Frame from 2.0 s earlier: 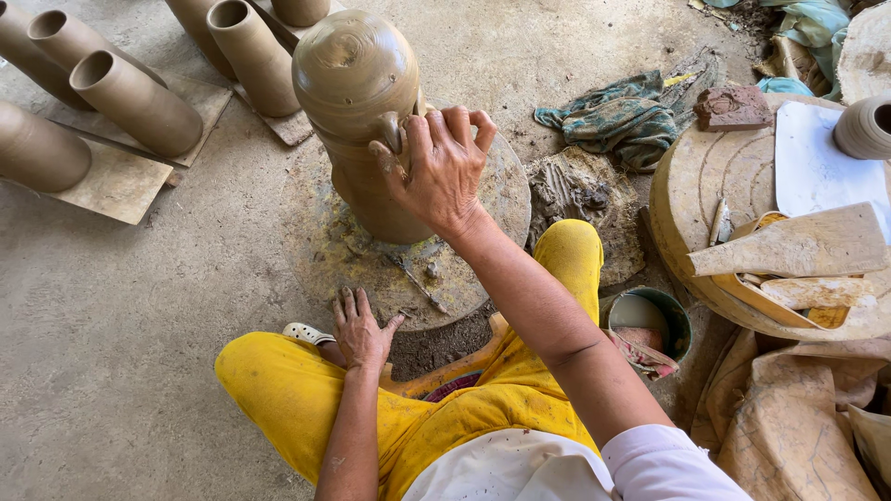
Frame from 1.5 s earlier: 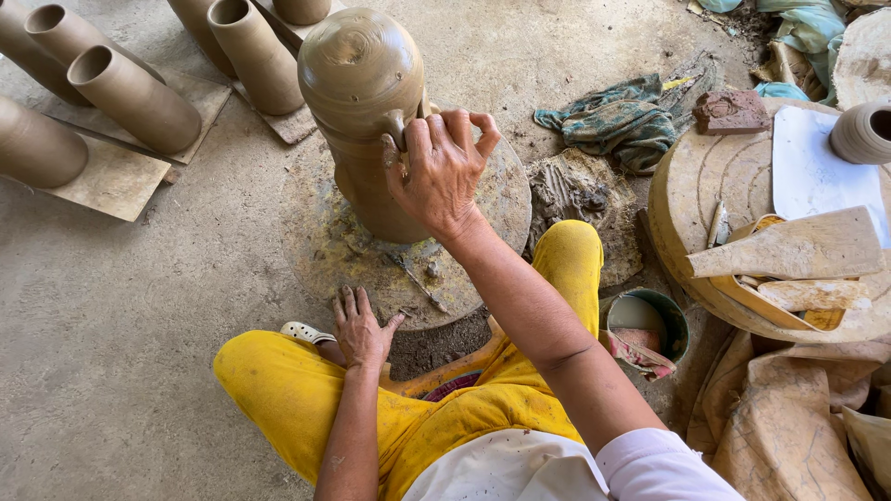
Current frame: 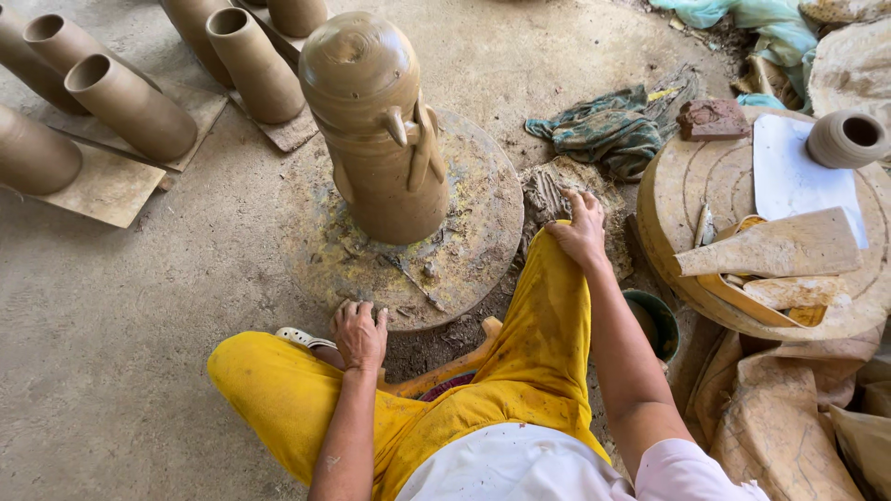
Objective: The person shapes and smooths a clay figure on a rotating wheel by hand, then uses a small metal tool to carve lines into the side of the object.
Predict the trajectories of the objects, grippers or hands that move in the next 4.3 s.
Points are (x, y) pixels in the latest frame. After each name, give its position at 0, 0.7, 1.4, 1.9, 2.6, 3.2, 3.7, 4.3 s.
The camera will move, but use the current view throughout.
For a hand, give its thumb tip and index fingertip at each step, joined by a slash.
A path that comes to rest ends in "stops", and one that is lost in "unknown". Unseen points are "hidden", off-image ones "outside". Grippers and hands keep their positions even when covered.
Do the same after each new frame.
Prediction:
left hand: (387, 313)/(369, 304) (378, 317)/(355, 306) (379, 284)/(355, 258) (381, 292)/(385, 287) (421, 314)/(415, 288) (417, 318)/(413, 292) (441, 349)/(432, 314) (374, 324)/(383, 296)
right hand: (547, 228)/(567, 189) (495, 256)/(494, 213) (513, 253)/(490, 225) (458, 265)/(434, 257) (589, 180)/(591, 157) (629, 175)/(635, 146) (491, 266)/(480, 246) (519, 224)/(518, 207)

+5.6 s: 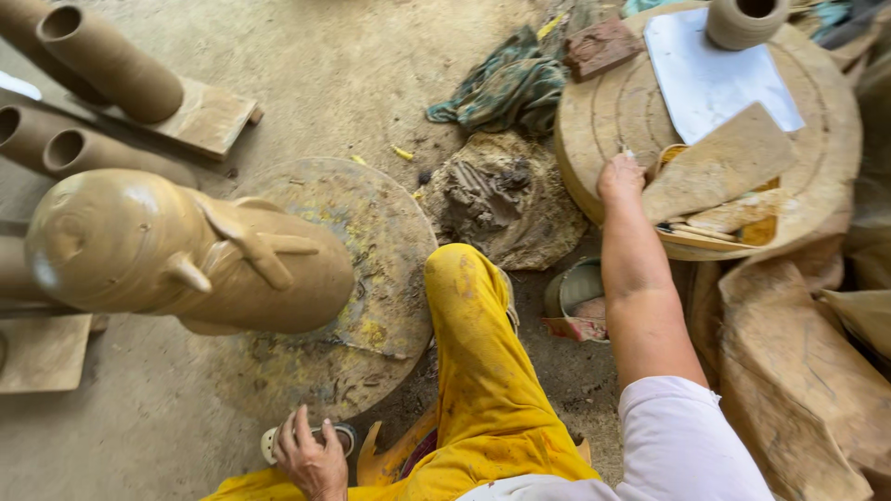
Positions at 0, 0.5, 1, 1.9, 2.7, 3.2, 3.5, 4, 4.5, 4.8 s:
round clay-stained pottery wheel: (309, 292) (309, 292) (309, 292) (309, 292) (309, 292) (309, 292) (309, 292) (295, 308) (286, 315) (277, 324)
small metal carving knife: hidden hidden hidden (631, 102) (301, 485) (279, 434) (239, 400) (196, 381) (187, 372) (181, 370)
left hand: (325, 423)/(302, 409) (326, 421)/(306, 407) (329, 424)/(311, 412) (335, 423)/(315, 412) (358, 433)/(349, 416) (338, 412)/(289, 395) (362, 411)/(324, 395) (359, 409)/(320, 388) (374, 403)/(325, 378) (377, 404)/(329, 379)
right hand: (614, 160)/(618, 158) (612, 161)/(624, 151) (611, 157)/(622, 152) (630, 118)/(630, 111) (370, 422)/(365, 421) (369, 386)/(357, 378) (319, 342)/(306, 320) (289, 328)/(277, 311) (275, 324)/(266, 306) (271, 321)/(264, 303)

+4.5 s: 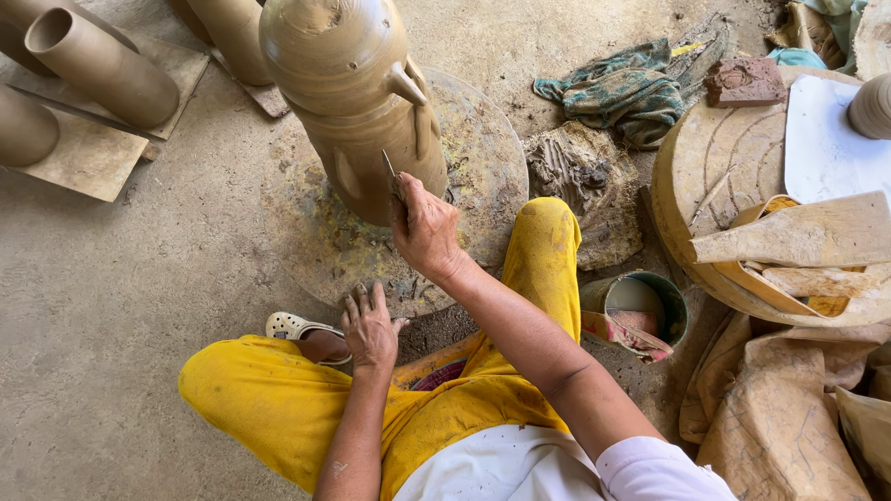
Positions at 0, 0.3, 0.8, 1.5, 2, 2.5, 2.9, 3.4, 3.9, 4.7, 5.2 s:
right hand: (397, 198)/(402, 177) (396, 194)/(402, 174) (391, 193)/(398, 171) (387, 200)/(394, 180) (386, 206)/(394, 187) (386, 210)/(392, 192) (386, 215)/(393, 199) (415, 197)/(413, 168) (414, 192)/(411, 163) (418, 193)/(412, 166) (422, 199)/(417, 174)

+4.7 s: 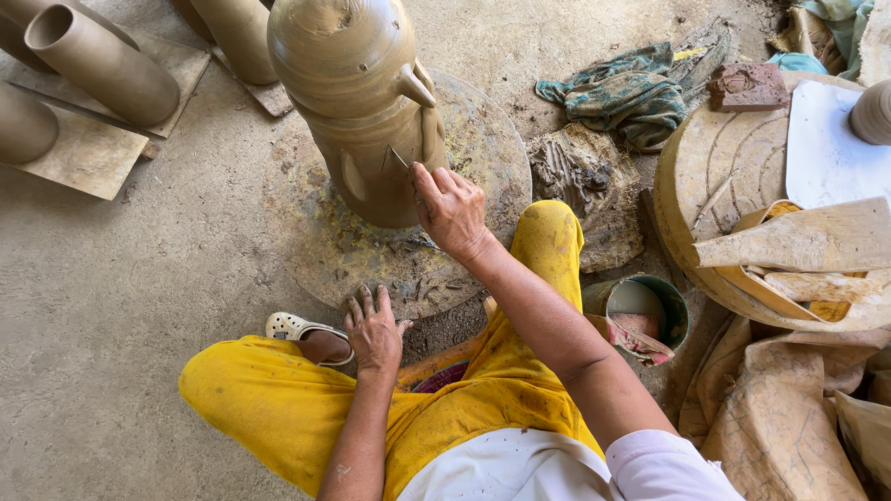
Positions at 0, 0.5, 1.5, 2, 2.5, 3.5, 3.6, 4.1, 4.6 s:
right hand: (422, 191)/(416, 163) (426, 197)/(421, 172) (451, 193)/(435, 168) (415, 187)/(414, 169) (410, 183)/(409, 164) (420, 179)/(416, 157) (420, 178)/(417, 156) (425, 174)/(422, 153) (426, 170)/(427, 149)

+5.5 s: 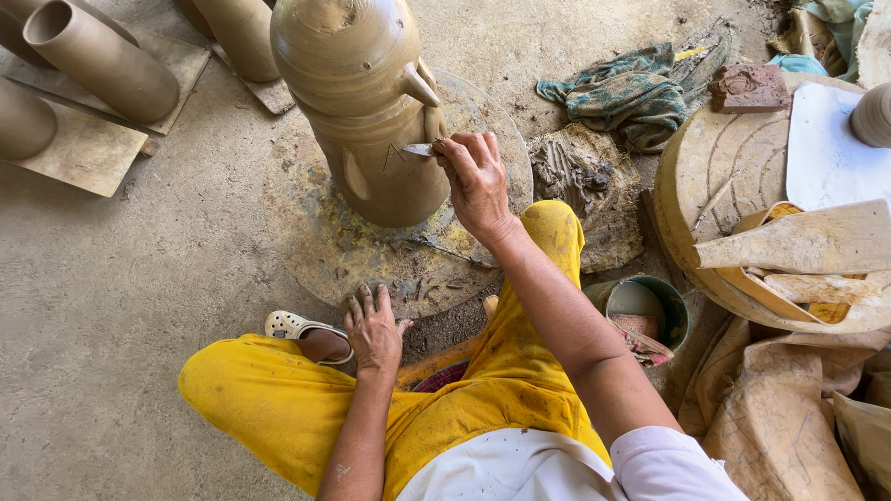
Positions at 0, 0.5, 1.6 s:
small metal carving knife: (422, 149) (428, 145) (428, 166)
left hand: (411, 324)/(379, 283) (412, 324)/(380, 284) (412, 322)/(397, 286)
right hand: (440, 157)/(438, 140) (447, 154)/(444, 139) (425, 193)/(434, 153)

